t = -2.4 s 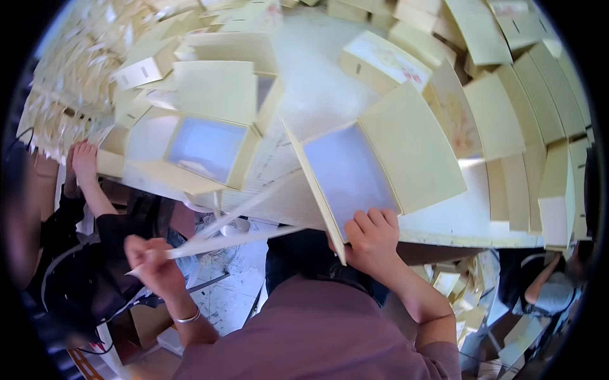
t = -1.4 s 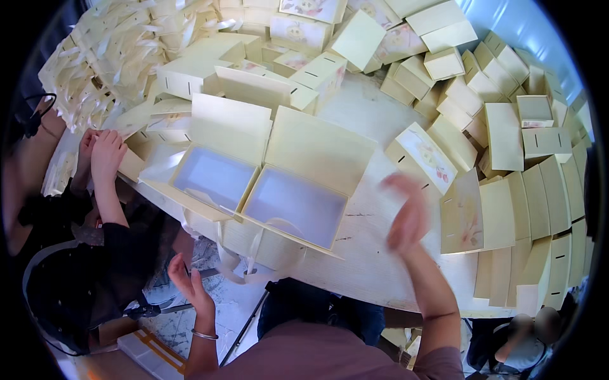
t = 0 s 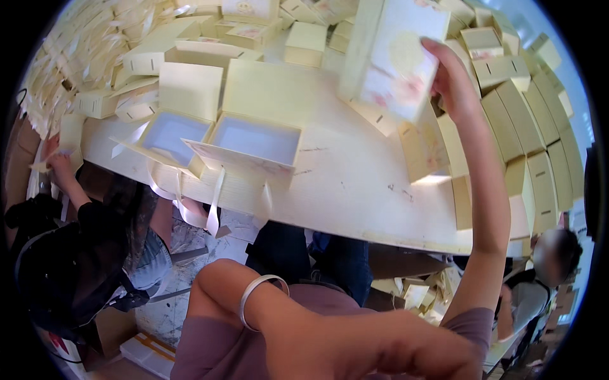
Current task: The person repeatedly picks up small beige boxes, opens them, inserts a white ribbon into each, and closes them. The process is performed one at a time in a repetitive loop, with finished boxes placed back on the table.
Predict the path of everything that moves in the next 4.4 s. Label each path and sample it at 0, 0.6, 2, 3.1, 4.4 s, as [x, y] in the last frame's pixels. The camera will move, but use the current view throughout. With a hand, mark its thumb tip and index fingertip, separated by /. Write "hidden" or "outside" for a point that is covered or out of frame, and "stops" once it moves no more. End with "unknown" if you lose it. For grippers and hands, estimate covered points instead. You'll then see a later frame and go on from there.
beige floral gift box: [395, 57] [377, 211] [362, 204] [395, 211] [395, 211]
white satin ribbon: hidden hidden [351, 201] [407, 206] [417, 262]
left hand: outside [359, 201]/[393, 177] [319, 217]/[322, 208] [385, 229]/[398, 189] [409, 262]/[405, 269]
right hand: [428, 43]/[420, 52] [391, 173]/[390, 158] [372, 154]/[374, 140] [414, 203]/[405, 208] [415, 282]/[421, 249]

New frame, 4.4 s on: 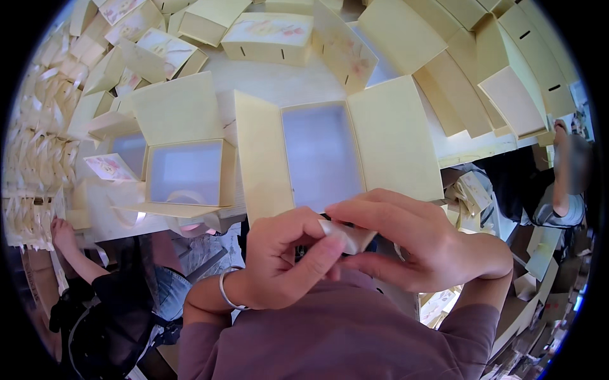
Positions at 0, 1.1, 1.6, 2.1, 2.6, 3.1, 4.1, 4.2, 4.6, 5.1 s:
beige floral gift box: [322, 157] [309, 167] [303, 170] [312, 168] [312, 168] [322, 162] [327, 161] [328, 163] [322, 174] [322, 174]
white satin ribbon: [343, 236] [356, 185] [350, 184] [357, 180] [356, 178] [347, 168] [342, 159] [341, 163] [340, 98] [341, 47]
left hand: [332, 238]/[332, 248] [256, 170]/[252, 159] [262, 162]/[261, 154] [267, 162]/[268, 156] [269, 159]/[273, 154] [269, 155]/[275, 153] [257, 142]/[250, 130] [241, 156]/[232, 143] [297, 138]/[227, 68] [311, 143]/[308, 131]
right hand: [355, 263]/[341, 216] [310, 136]/[317, 142] [305, 135]/[311, 142] [313, 137]/[320, 144] [308, 138]/[314, 142] [311, 142]/[296, 134] [517, 73]/[473, 34] [430, 69]/[397, 86] [357, 102]/[362, 137] [377, 51]/[379, 113]

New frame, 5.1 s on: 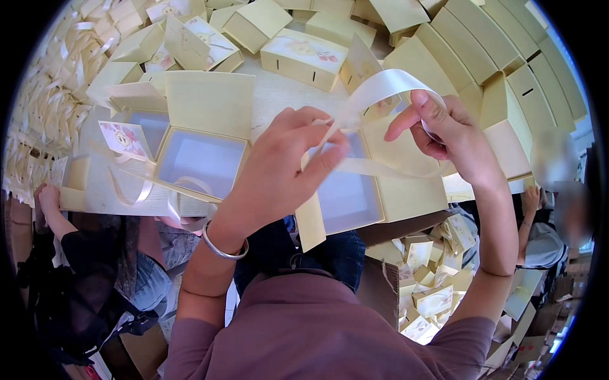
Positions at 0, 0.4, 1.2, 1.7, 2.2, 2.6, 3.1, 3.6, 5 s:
beige floral gift box: [201, 161] [201, 161] [201, 161] [201, 161] [201, 161] [201, 161] [196, 151] [146, 161] [126, 123]
beige floral gift box: [343, 185] [343, 185] [318, 177] [321, 174] [332, 171] [325, 204] [309, 190] [230, 158] [196, 117]
beige floral gift box: [303, 59] [303, 59] [303, 59] [303, 59] [303, 59] [303, 59] [303, 59] [303, 59] [321, 120]
white satin ribbon: [385, 84] [366, 120] [337, 172] [335, 164] [268, 177] [191, 235] [183, 164] stops
left hand: [340, 155]/[337, 146] [340, 165]/[334, 160] [276, 220]/[271, 201] [275, 215]/[267, 198] [163, 226]/[170, 220] [141, 237]/[137, 232] [170, 178]/[146, 123] [120, 178]/[97, 165] [282, 201]/[266, 161]
right hand: [411, 93]/[399, 142] [352, 178]/[327, 139] [345, 214]/[351, 216] [331, 218]/[329, 217] [328, 234]/[337, 193] [354, 250]/[354, 238] [306, 257]/[302, 229] [263, 208]/[241, 187] [322, 147]/[319, 97]

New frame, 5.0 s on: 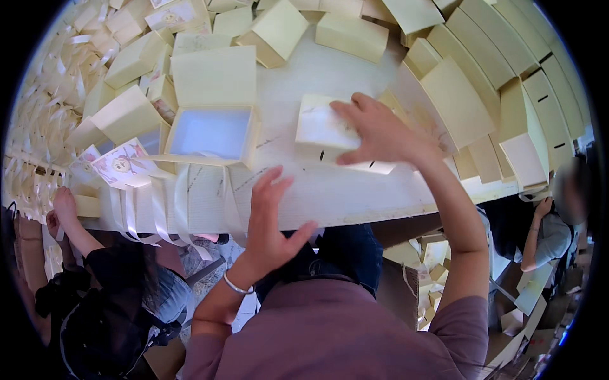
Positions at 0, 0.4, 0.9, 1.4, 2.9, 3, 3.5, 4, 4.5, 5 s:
beige floral gift box: [343, 133] [353, 198] [335, 202] [332, 186] [341, 174] [341, 174] [341, 174] [341, 174] [341, 174] [371, 170]
white satin ribbon: hidden hidden hidden hidden [451, 213] [475, 237] [422, 234] [387, 240] [375, 202] [365, 209]
left hand: [309, 218]/[292, 181] [309, 153]/[293, 121] [352, 186]/[343, 142] [275, 152]/[279, 156] [401, 224]/[401, 122] [455, 253]/[470, 161] [387, 308]/[403, 280] [359, 254]/[384, 219] [303, 189]/[257, 123] [310, 225]/[272, 154]
right hand: [344, 160]/[338, 107] [374, 195]/[374, 162] [337, 221]/[375, 163] [333, 213]/[346, 164] [462, 170]/[452, 159] [573, 209]/[570, 193] [481, 176]/[464, 139] [378, 246]/[353, 194] [347, 158]/[350, 160] [350, 156]/[348, 160]

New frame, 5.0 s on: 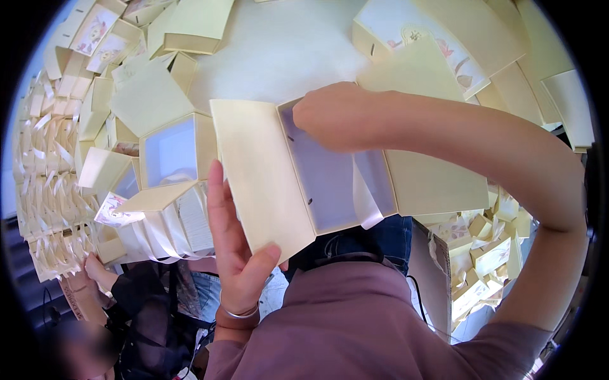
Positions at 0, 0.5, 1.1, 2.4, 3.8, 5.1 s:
beige floral gift box: [335, 161] [343, 152] [324, 157] [324, 157] [324, 157] [318, 151]
white satin ribbon: [364, 190] [357, 195] [375, 112] [468, 39] [380, 95] [393, 106]
left hand: [273, 248]/[218, 168] [253, 225]/[218, 170] [262, 144]/[269, 151] [220, 220]/[131, 172] [202, 230]/[184, 215] [292, 216]/[280, 191]
right hand: [328, 126]/[329, 132] [316, 132]/[313, 140] [441, 137]/[364, 83] unknown

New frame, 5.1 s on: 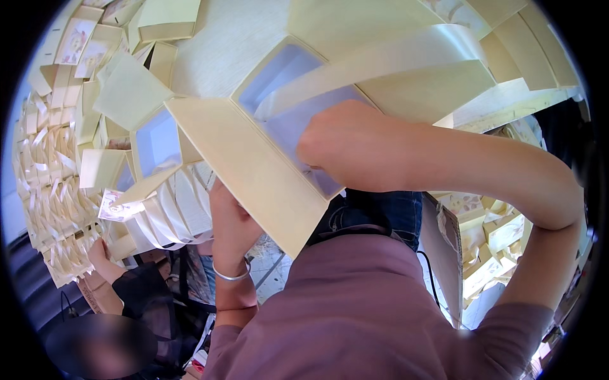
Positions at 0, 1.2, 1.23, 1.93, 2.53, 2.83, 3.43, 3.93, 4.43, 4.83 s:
beige floral gift box: [295, 119] [304, 115] [304, 115] [306, 109] [290, 130] [209, 140] [153, 147] stops
beige floral gift box: [167, 19] [167, 19] [167, 19] [167, 19] [167, 19] [167, 19] [167, 19] outside [313, 106] [277, 87]
white satin ribbon: [381, 62] [364, 45] [366, 44] [149, 290] [235, 255] [204, 251] [158, 221] stops
left hand: [281, 193]/[266, 167] [231, 169]/[238, 173] [231, 169]/[238, 172] [237, 249]/[237, 250] [281, 250]/[281, 250] [261, 248]/[260, 249] [257, 245]/[254, 244] [233, 249]/[230, 247] [267, 156]/[236, 78] [262, 140]/[247, 82]
right hand: [339, 162]/[332, 163] [412, 148]/[404, 141] [417, 147]/[411, 141] [338, 211]/[331, 163] [363, 180]/[352, 171] [272, 163]/[263, 156] [177, 28]/[160, 5] outside [396, 82]/[391, 92] [309, 30]/[300, 11]

